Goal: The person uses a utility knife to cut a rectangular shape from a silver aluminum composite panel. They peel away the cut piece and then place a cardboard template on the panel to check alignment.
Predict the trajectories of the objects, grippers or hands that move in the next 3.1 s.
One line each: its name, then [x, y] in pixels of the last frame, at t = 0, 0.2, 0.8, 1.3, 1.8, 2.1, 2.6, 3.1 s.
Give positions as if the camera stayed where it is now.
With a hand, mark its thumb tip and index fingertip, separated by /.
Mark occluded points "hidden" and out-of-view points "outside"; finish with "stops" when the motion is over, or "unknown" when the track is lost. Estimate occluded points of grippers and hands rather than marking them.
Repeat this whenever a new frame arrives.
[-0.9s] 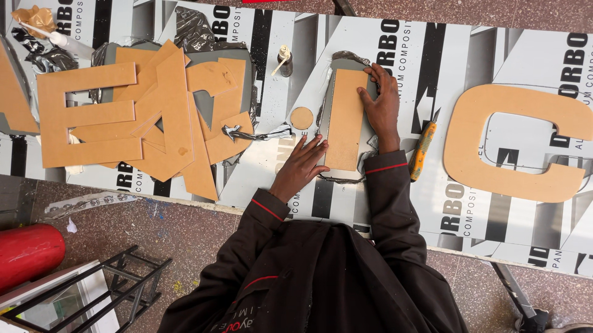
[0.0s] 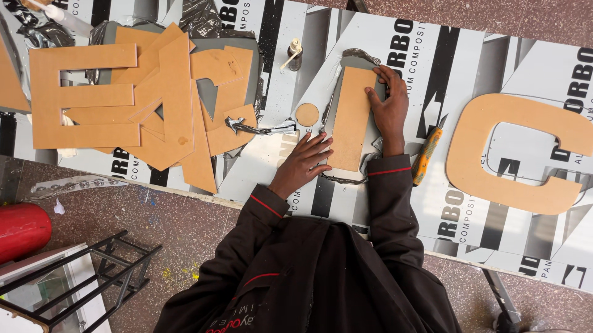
rectangular tan cardboard template: [351, 119] [352, 119] [357, 119] [358, 118] [359, 121] [342, 121] [352, 150] [389, 117]
left hand: [334, 168]/[335, 153] [335, 168]/[336, 153] [334, 167]/[338, 152] [335, 167]/[338, 153] [337, 171]/[340, 151] [292, 150]/[299, 138] [332, 104]/[340, 110] [371, 116]/[361, 91]
right hand: [366, 89]/[381, 67] [366, 89]/[382, 67] [373, 91]/[383, 69] [373, 92]/[384, 70] [379, 85]/[390, 72] [391, 87]/[397, 85] [344, 169]/[366, 149] [371, 140]/[405, 117]

